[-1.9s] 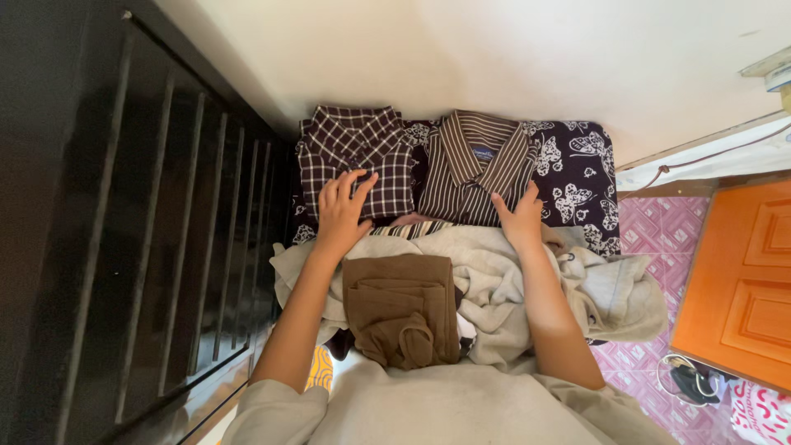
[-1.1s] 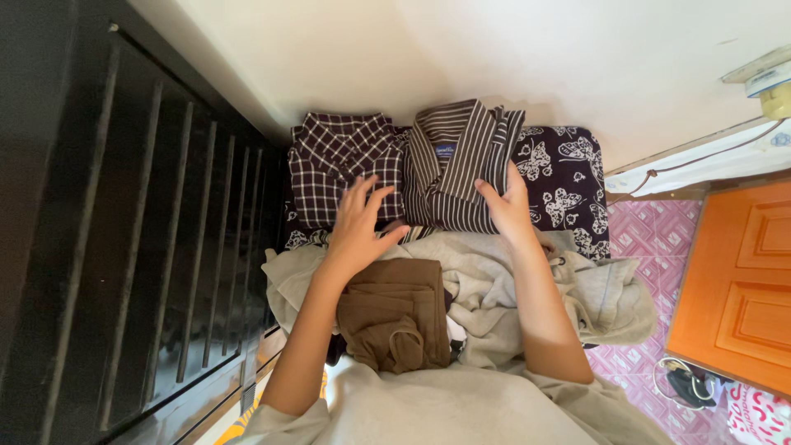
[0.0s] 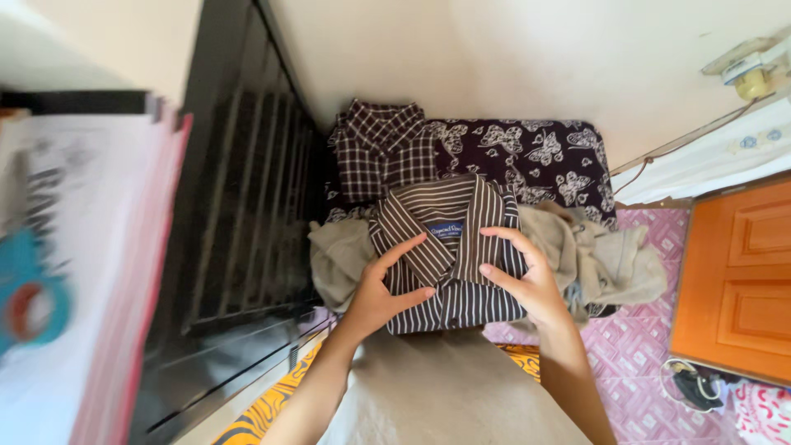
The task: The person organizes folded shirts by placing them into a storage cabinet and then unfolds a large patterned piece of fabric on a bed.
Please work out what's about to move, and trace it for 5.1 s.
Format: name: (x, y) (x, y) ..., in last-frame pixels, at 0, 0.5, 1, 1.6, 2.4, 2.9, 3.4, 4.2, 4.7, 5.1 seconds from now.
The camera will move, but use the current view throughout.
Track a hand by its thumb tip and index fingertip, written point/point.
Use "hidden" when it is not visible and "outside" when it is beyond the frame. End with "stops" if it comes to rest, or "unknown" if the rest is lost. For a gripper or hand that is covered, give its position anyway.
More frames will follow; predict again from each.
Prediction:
brown and white striped shirt: (446, 256) (356, 401) outside outside outside outside outside outside outside outside
left hand: (432, 294)/(425, 237) (347, 437)/(337, 357) outside outside outside outside outside outside outside outside
right hand: (480, 271)/(484, 235) (404, 402)/(415, 354) outside/(381, 442) outside outside outside outside outside outside outside

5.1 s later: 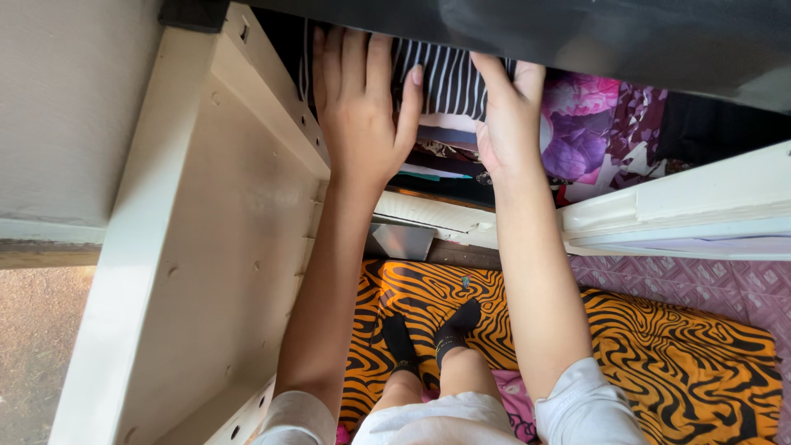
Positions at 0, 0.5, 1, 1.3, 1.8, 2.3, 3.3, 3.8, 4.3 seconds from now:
brown and white striped shirt: (435, 74) (414, 62) (413, 69) (421, 68) (416, 106) (416, 106) (416, 106) hidden hidden
left hand: (413, 71)/(385, 20) (411, 50)/(380, 3) (433, 76)/(401, 20) (422, 70)/(387, 17) (425, 255)/(400, 220) (468, 371)/(452, 332) outside outside outside
right hand: (481, 56)/(502, 20) (426, 54)/(441, 30) (452, 82)/(472, 45) (447, 95)/(474, 51) (469, 245)/(501, 203) (575, 352)/(603, 316) outside outside outside

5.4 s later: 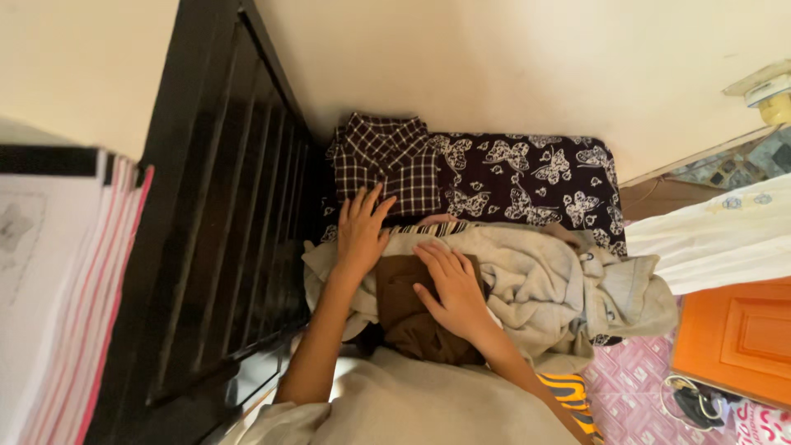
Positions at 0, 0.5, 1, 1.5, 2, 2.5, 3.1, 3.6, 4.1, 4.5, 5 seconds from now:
dark checked shirt: (386, 166) (395, 144) (439, 204) (511, 171) (508, 185) stops
dark plain polo shirt: hidden hidden (378, 156) (388, 166) (394, 158) (401, 194) (444, 243) (412, 313) (342, 426) outside outside
left hand: (384, 229)/(391, 199) (388, 194)/(381, 152) (437, 263)/(437, 215) (371, 181)/(337, 176) (376, 186)/(369, 173) (364, 231)/(366, 205) (417, 259)/(393, 200) (399, 329)/(394, 286) (312, 415)/(334, 405) outside outside
right hand: (417, 288)/(418, 249) (459, 227)/(447, 212) (475, 207)/(459, 209) (538, 192)/(527, 181) (531, 206)/(523, 197) (534, 191)/(551, 175) (483, 239)/(496, 206) (460, 296)/(457, 274) (415, 402)/(408, 390) outside outside

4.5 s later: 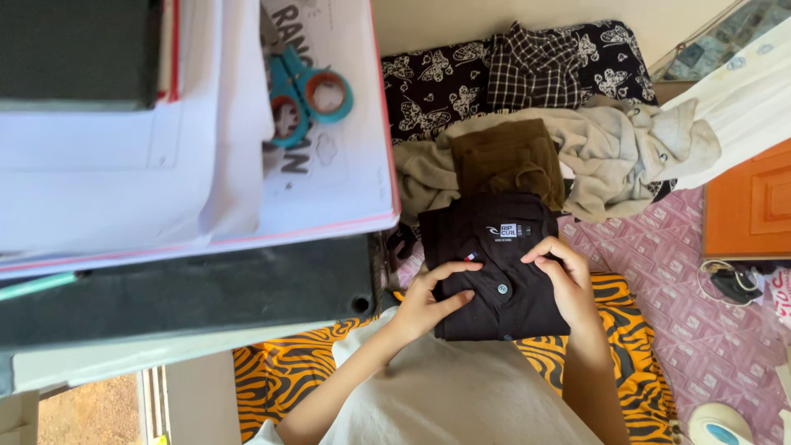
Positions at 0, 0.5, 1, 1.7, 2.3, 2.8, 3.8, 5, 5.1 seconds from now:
dark plain polo shirt: (494, 267) (475, 345) (434, 419) outside (65, 384) outside outside outside outside
left hand: (469, 294)/(478, 268) (458, 386)/(458, 346) outside/(410, 414) outside outside/(7, 418) outside outside (9, 422)/outside outside/(5, 433)
right hand: (538, 261)/(530, 263) (521, 332)/(511, 324) outside/(481, 405) outside (155, 426)/(157, 387) outside outside (105, 428)/(87, 409) (145, 433)/(133, 413)

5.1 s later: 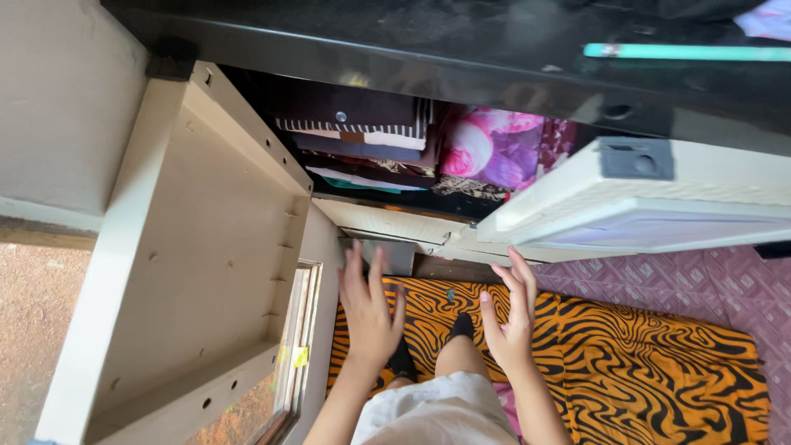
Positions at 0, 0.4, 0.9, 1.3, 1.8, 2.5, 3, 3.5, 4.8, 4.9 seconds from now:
dark checked shirt: hidden hidden outside outside outside outside outside (726, 129) (781, 181) (788, 194)
left hand: (400, 285)/(376, 248) (454, 336)/(445, 298) (614, 352)/(612, 313) (703, 358)/(710, 317) (736, 310)/(744, 269) (759, 220)/(757, 187) (749, 152)/(733, 123) (681, 147)/(647, 128) (740, 198)/(673, 158) (740, 211)/(666, 164)
right hand: (485, 288)/(494, 264) (527, 316)/(535, 290) (683, 349)/(694, 318) (757, 355)/(773, 325) (774, 303)/(788, 273) outside outside (751, 158)/(774, 137) outside outside

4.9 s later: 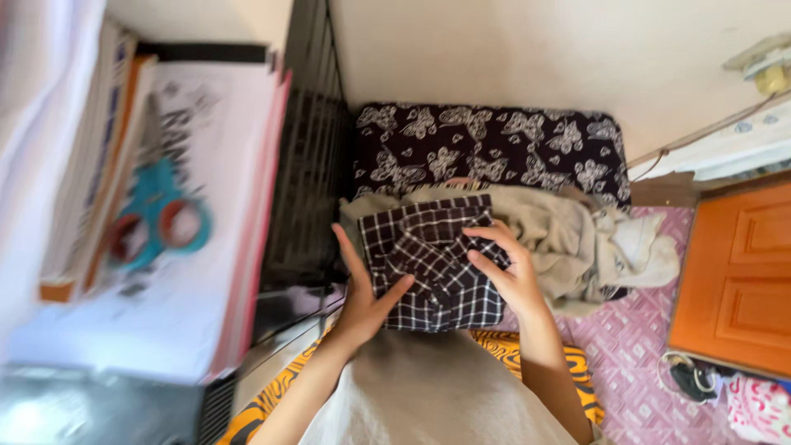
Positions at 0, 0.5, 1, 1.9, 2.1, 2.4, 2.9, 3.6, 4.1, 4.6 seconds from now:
dark checked shirt: (435, 263) (398, 365) (360, 441) outside outside outside (20, 435) outside outside outside
left hand: (406, 281)/(334, 234) (354, 391)/(387, 386) outside/(341, 444) outside outside outside outside outside outside outside
right hand: (468, 256)/(469, 230) (436, 342)/(439, 328) (407, 420)/(411, 408) outside outside outside outside/(83, 444) outside outside outside

